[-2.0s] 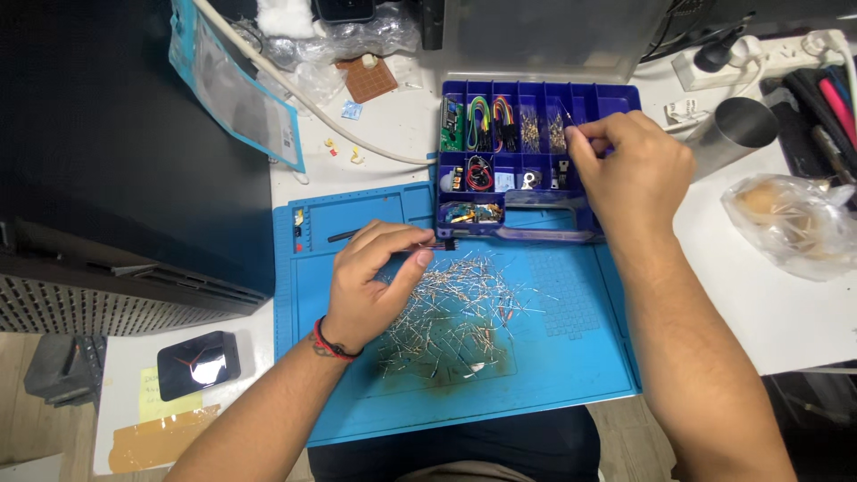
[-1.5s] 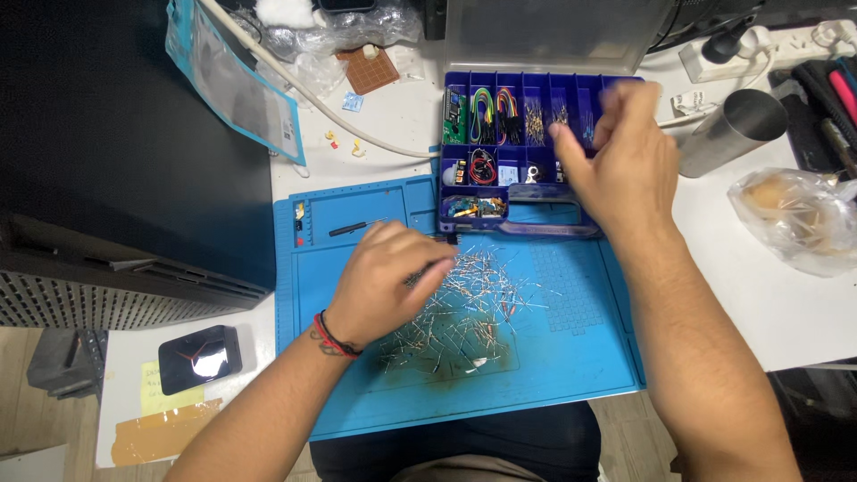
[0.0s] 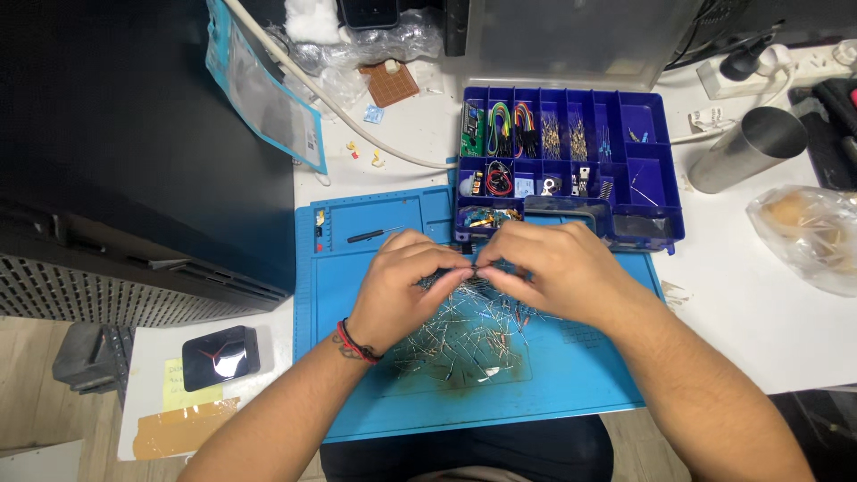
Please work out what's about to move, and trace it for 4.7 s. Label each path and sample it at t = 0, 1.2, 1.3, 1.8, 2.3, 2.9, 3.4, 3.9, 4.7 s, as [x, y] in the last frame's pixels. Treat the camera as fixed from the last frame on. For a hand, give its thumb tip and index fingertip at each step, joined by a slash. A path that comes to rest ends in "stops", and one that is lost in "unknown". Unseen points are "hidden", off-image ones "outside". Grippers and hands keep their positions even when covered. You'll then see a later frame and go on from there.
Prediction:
left hand: [468, 273]/[470, 266] [464, 272]/[467, 272] [465, 272]/[472, 270] [465, 270]/[465, 259] [460, 267]/[460, 247] [474, 288]/[464, 244] [471, 279]/[468, 249] [466, 271]/[470, 266] [466, 274]/[474, 274]
right hand: [486, 268]/[486, 265] [477, 266]/[472, 269] [482, 260]/[476, 268] [480, 262]/[477, 265] [465, 270]/[465, 264] [476, 255]/[475, 256] [483, 262]/[482, 268] [473, 258]/[475, 259] [471, 273]/[476, 276]

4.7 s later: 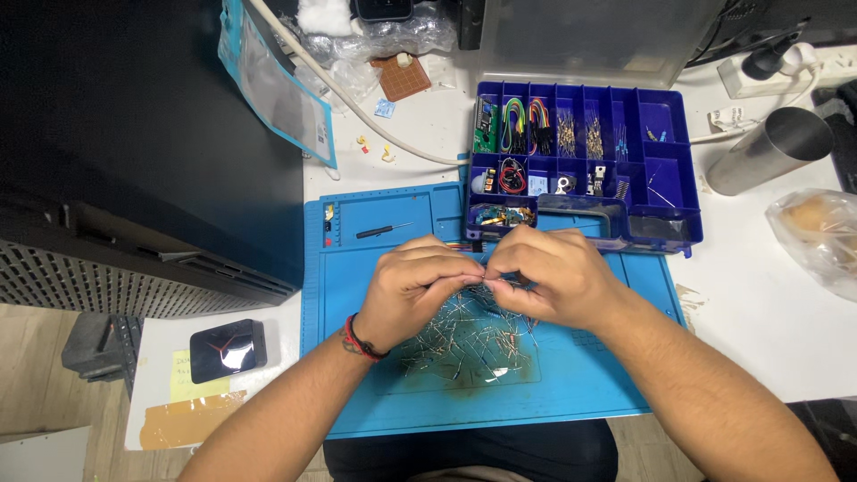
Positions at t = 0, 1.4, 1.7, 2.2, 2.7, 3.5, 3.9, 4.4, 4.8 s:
small blue resistor with wire leads: [485, 277] [485, 280] [483, 277] [485, 275] [479, 254] [609, 124] hidden hidden hidden
left hand: [478, 275]/[486, 274] [481, 282]/[487, 280] [479, 279]/[484, 278] [478, 276]/[485, 274] [466, 256]/[470, 253] [458, 248]/[465, 241] [476, 268]/[482, 255] [478, 299]/[493, 284] [479, 286]/[470, 284]
right hand: [483, 274]/[489, 276] [485, 278]/[490, 281] [486, 272]/[489, 273] [485, 269]/[490, 270] [496, 250]/[499, 251] [620, 134]/[633, 138] [641, 143]/[667, 141] [548, 203]/[551, 196] [523, 224]/[519, 218]

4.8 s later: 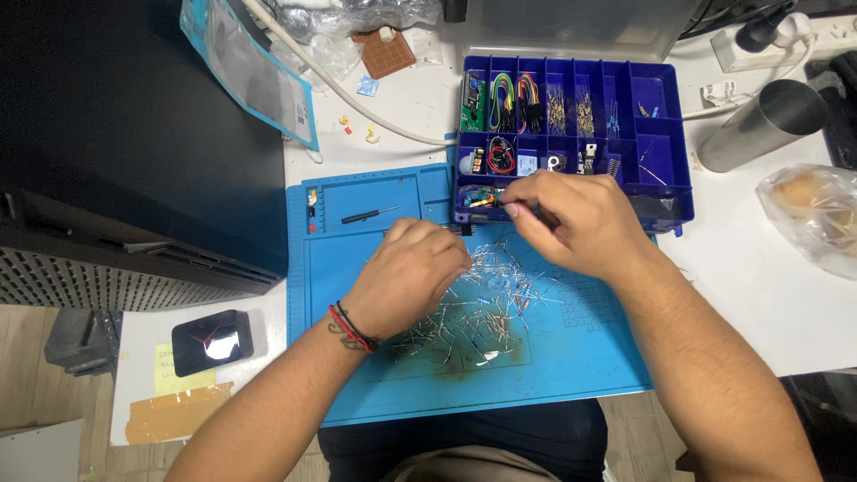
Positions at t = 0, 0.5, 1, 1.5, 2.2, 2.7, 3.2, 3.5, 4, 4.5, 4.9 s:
left hand: [468, 270]/[459, 267] [460, 252]/[465, 247] [454, 242]/[451, 229] [456, 244]/[469, 226] [460, 248]/[463, 205] [462, 249]/[468, 237] [461, 247]/[464, 245] [461, 248]/[461, 246] [462, 248]/[459, 250] stops
right hand: [512, 205]/[508, 199] [482, 254]/[487, 244] [488, 236]/[497, 237] [479, 258]/[518, 274] [472, 245]/[461, 229] [476, 253]/[471, 247] [473, 253]/[470, 244] [472, 253]/[468, 245] [468, 253]/[468, 248] stops

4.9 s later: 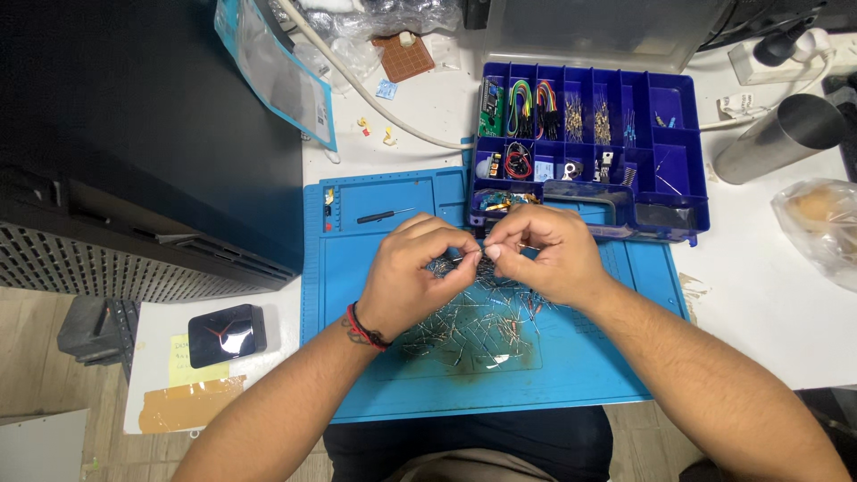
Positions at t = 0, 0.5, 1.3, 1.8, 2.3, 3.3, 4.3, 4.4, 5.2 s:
small blue resistor with wire leads: [482, 248] [534, 218] [482, 241] [479, 236] [479, 246] [485, 254] [486, 255] stops
left hand: [478, 250]/[475, 255] [465, 238]/[466, 239] [471, 245]/[475, 240] [465, 241]/[469, 239] [473, 248]/[477, 245] [481, 255]/[477, 248] [481, 260]/[477, 255] [479, 260]/[475, 258] [482, 263]/[479, 264]
right hand: [484, 250]/[488, 248] [524, 220]/[526, 212] [489, 244]/[485, 241] [493, 239]/[491, 211] [492, 242]/[484, 243] [493, 251]/[488, 251] [493, 250]/[493, 250] [492, 250]/[493, 252] [490, 256]/[496, 262]

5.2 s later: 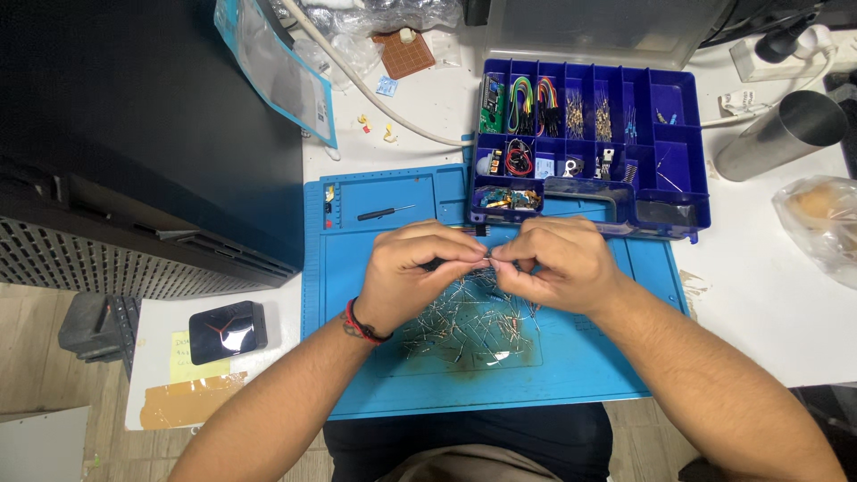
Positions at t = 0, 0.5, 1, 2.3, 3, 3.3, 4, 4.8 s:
small blue resistor with wire leads: [489, 258] [488, 257] [490, 262] [492, 271] [493, 251] [479, 232] [480, 238] [590, 125]
left hand: [484, 260]/[480, 261] [480, 258]/[481, 262] [485, 267]/[483, 264] [490, 281]/[487, 269] [478, 256]/[483, 252] [455, 245]/[449, 246] [470, 237]/[472, 232] [465, 233]/[468, 214]
right hand: [491, 253]/[497, 259] [488, 252]/[494, 258] [487, 255]/[497, 264] [486, 265]/[500, 273] [494, 255]/[490, 242] [497, 235]/[486, 214] [491, 242]/[491, 192] [592, 132]/[600, 120]

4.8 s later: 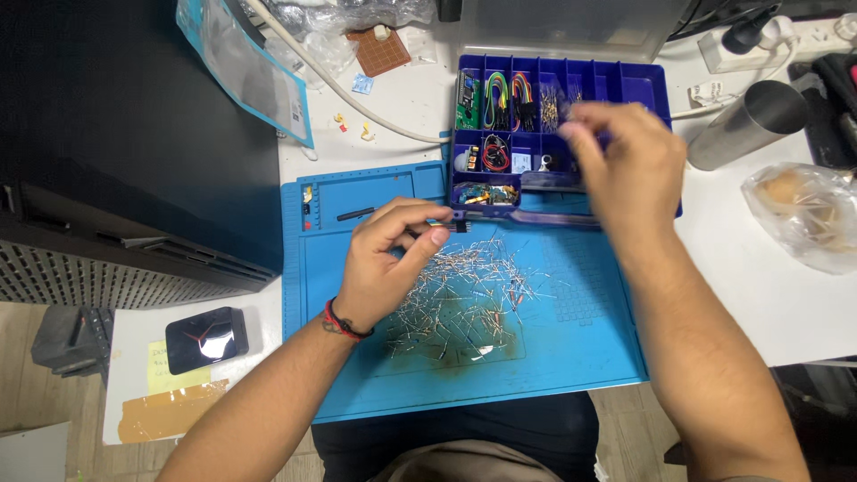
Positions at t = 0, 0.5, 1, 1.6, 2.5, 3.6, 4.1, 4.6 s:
small blue resistor with wire leads: hidden hidden hidden hidden [463, 236] [461, 245] [461, 241] [465, 215]
left hand: [444, 229]/[446, 210] [408, 216]/[436, 204] [393, 218]/[424, 203] [415, 228]/[445, 229] [451, 238]/[456, 225] [456, 246]/[459, 245] [454, 245]/[459, 243] [450, 236]/[451, 210]
right hand: [566, 125]/[573, 113] [552, 135]/[554, 122] [461, 282]/[461, 273] [461, 277]/[467, 275] [473, 236]/[468, 228] [469, 238]/[465, 240] [467, 235]/[462, 234] [482, 210]/[478, 211]

